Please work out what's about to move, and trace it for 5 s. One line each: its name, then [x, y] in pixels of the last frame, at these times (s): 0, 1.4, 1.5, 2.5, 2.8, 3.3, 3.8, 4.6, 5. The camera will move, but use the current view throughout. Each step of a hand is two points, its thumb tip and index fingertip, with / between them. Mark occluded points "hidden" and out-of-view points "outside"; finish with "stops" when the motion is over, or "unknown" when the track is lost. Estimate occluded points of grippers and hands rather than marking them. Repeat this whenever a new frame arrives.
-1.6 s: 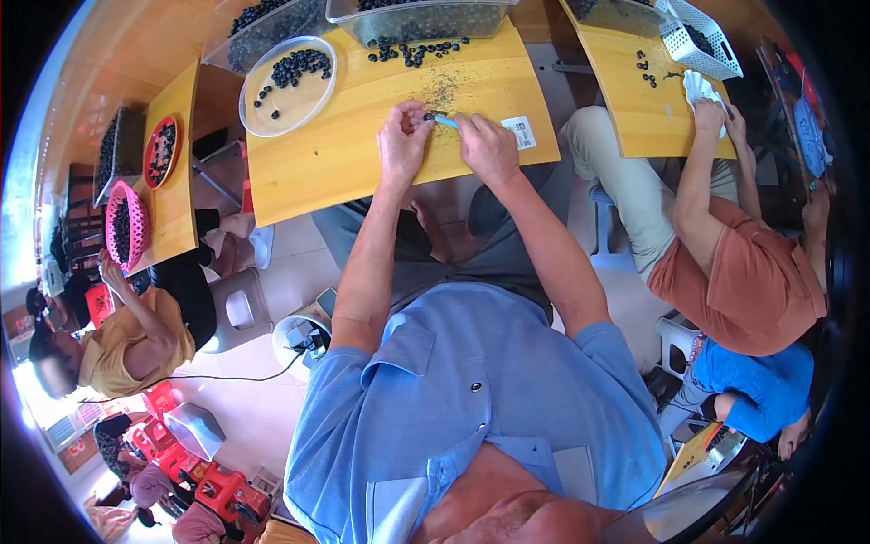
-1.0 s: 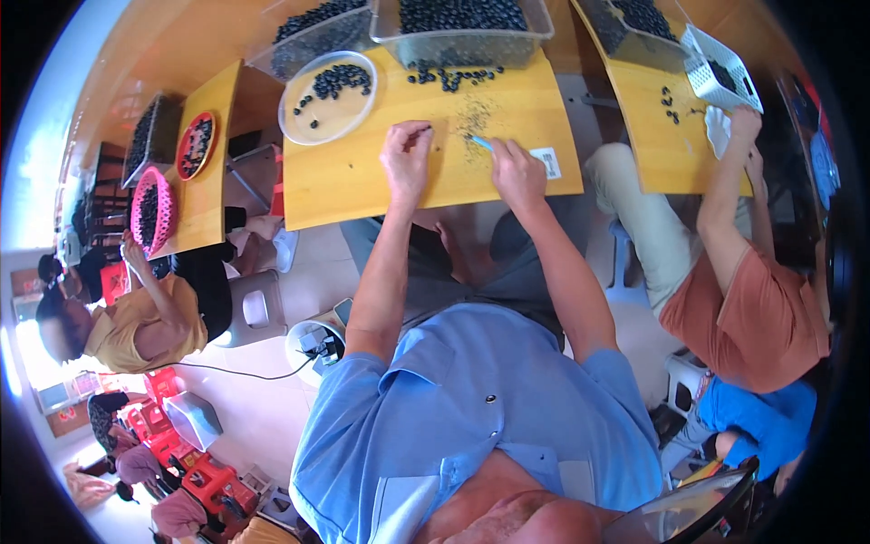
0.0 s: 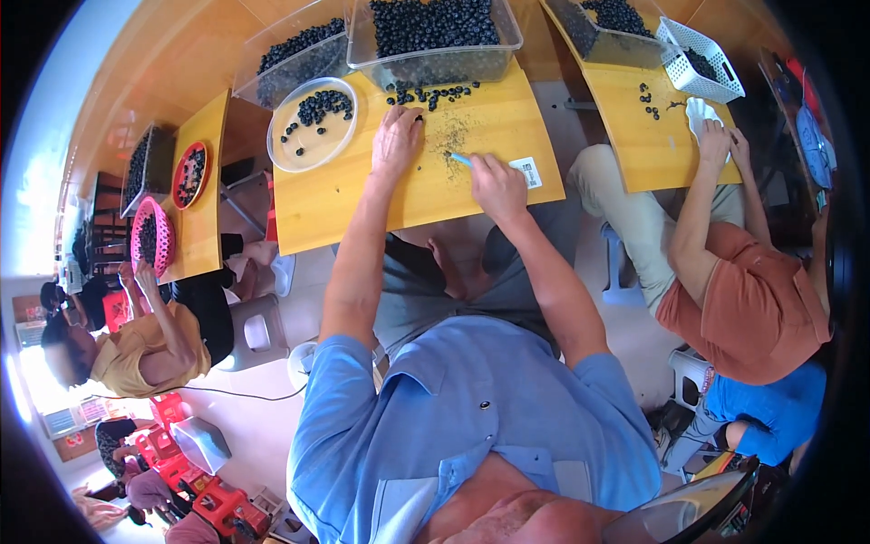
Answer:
small black bead: [419, 118] [437, 161] [438, 162] [436, 160] [437, 163] [432, 160] hidden hidden hidden
left hand: [418, 123]/[420, 115] [443, 166]/[432, 150] [443, 167]/[432, 150] [440, 165]/[422, 147] [440, 167]/[425, 149] [436, 163]/[423, 148] [326, 118]/[320, 104] [398, 132]/[397, 124] [408, 137]/[400, 131]

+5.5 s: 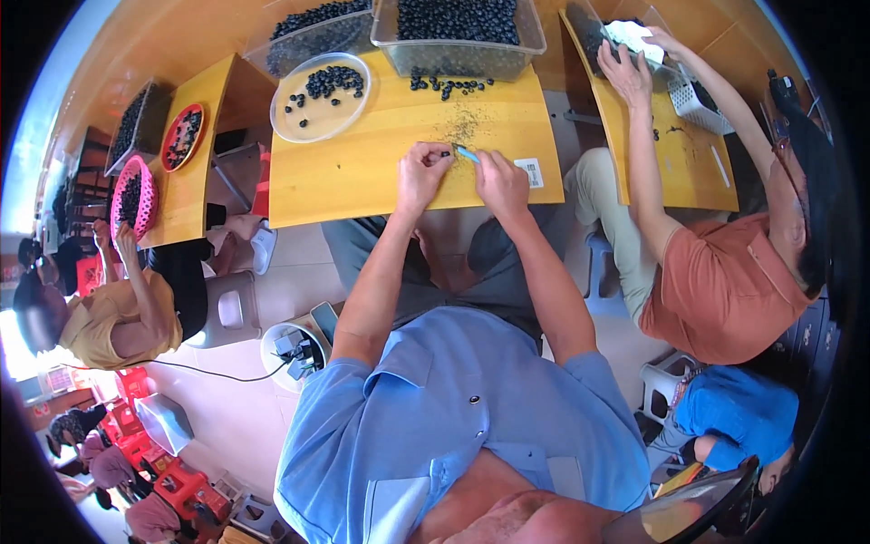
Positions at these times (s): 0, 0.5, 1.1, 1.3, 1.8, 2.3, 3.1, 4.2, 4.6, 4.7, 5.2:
small black bead: hidden hidden hidden hidden hidden [405, 87] [425, 128] [448, 154] [444, 150] [442, 151] [360, 104]
left hand: [452, 157]/[445, 149] [450, 160]/[442, 142] [448, 159]/[438, 141] [446, 158]/[433, 139] [391, 127]/[388, 121] [410, 92]/[410, 81] [425, 131]/[422, 121] [450, 159]/[443, 138] [445, 155]/[439, 139] [441, 154]/[438, 142] [364, 106]/[360, 102]

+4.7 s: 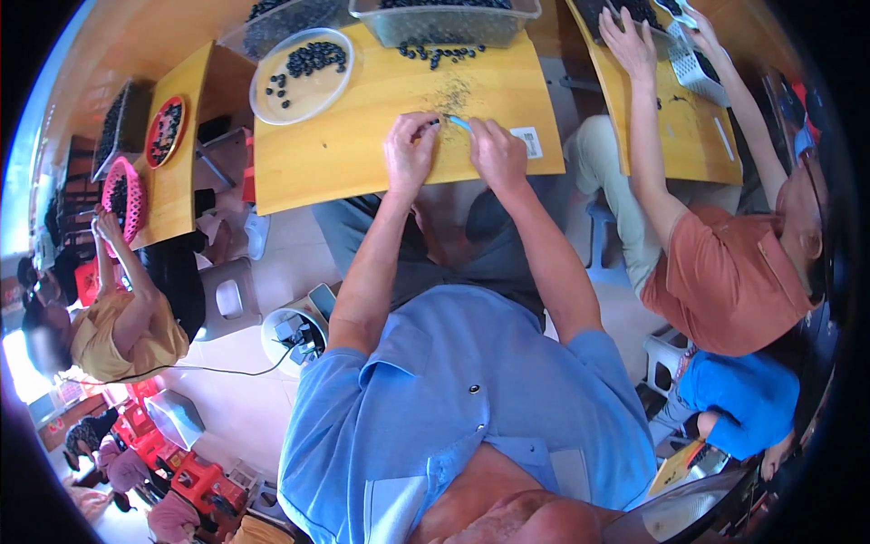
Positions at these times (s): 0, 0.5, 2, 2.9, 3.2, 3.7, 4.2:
small black bead: [435, 124] [346, 80] hidden hidden hidden hidden hidden
small black bead: hidden hidden hidden hidden hidden [426, 65] [419, 105]
left hand: [434, 127]/[430, 115] [350, 82]/[345, 77] [446, 125]/[437, 109] [435, 122]/[431, 112] [337, 77]/[335, 68] [438, 67]/[425, 62] [427, 108]/[418, 98]

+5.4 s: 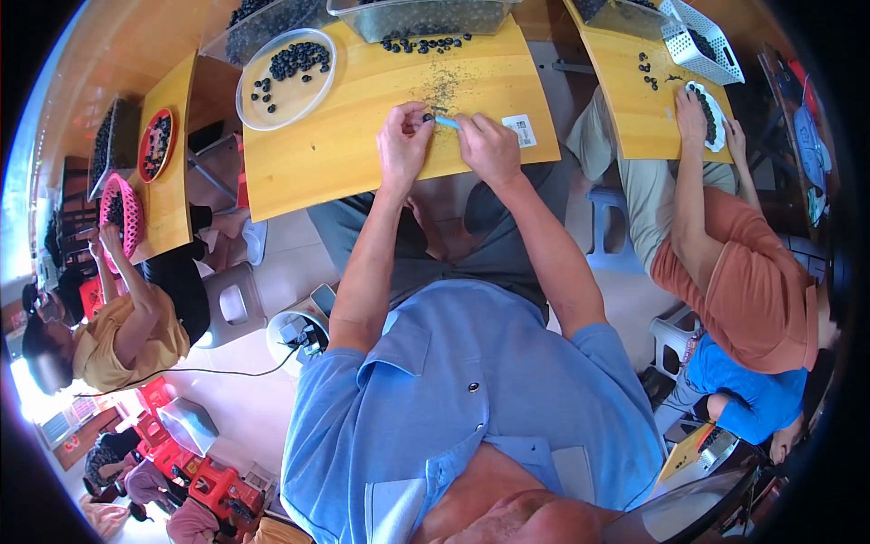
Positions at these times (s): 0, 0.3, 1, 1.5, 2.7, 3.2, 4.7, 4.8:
left hand: [431, 123]/[421, 108] [433, 123]/[419, 109] [430, 122]/[416, 113] [423, 121]/[418, 111] [520, 430]/[551, 444] [584, 386]/[603, 364] [397, 79]/[389, 65] [392, 81]/[387, 70]

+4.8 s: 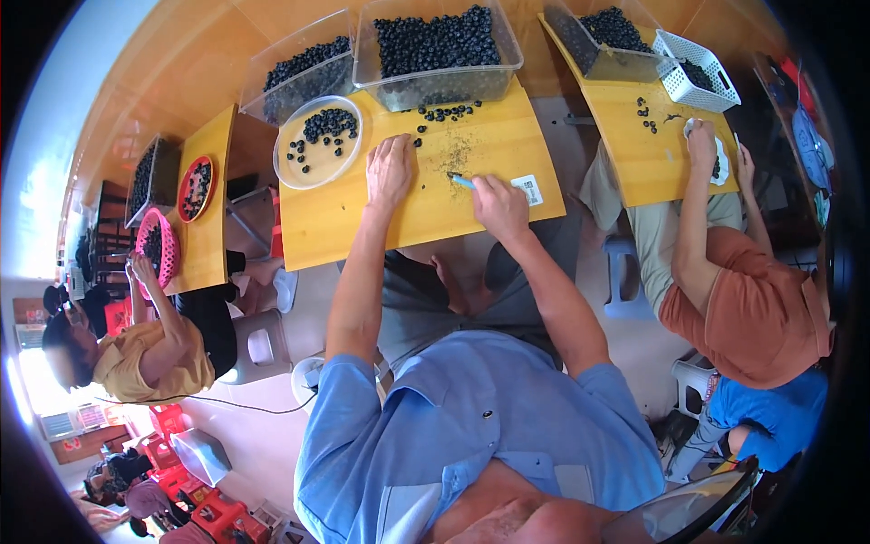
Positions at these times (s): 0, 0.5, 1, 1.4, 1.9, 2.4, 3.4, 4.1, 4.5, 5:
small black bead: [417, 143] [416, 141] [425, 166] [440, 175] [447, 178] [448, 178] [446, 177] [467, 176] [467, 176] [457, 178]
left hand: [413, 148]/[409, 137] [422, 147]/[410, 138] [429, 173]/[426, 162] [442, 179]/[437, 169] [450, 182]/[441, 170] [450, 184]/[439, 169] [447, 181]/[439, 178] [458, 176]/[462, 163] [460, 178]/[458, 174] [462, 185]/[461, 178]

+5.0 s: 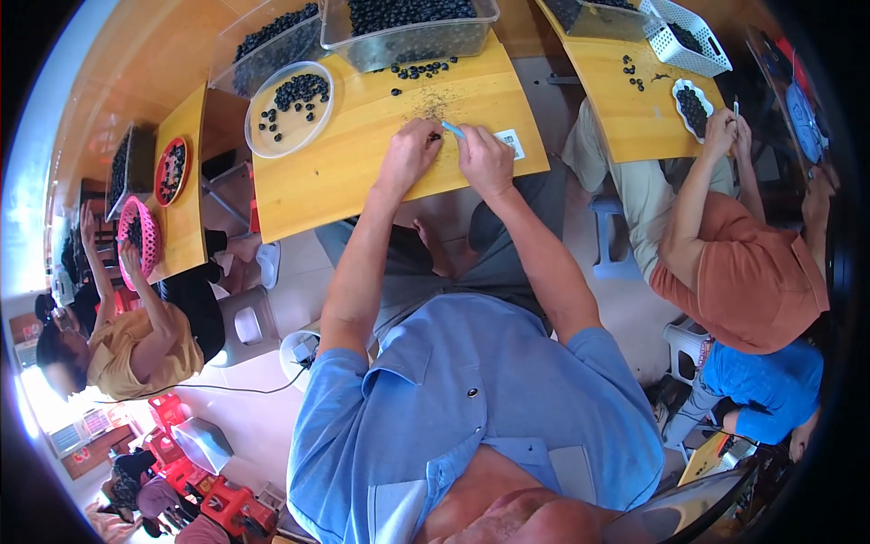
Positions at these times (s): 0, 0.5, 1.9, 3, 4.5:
small blue-handled knife: [453, 129] [451, 131] [440, 145] stops
small black bead: [434, 136] [408, 137] [419, 143] [420, 143] hidden
small black bead: [396, 92] [396, 92] [396, 92] [396, 92] [381, 112]
left hand: [439, 143]/[438, 135] [408, 142]/[405, 132] [422, 146]/[410, 133] [423, 147]/[410, 135] [388, 113]/[382, 110]

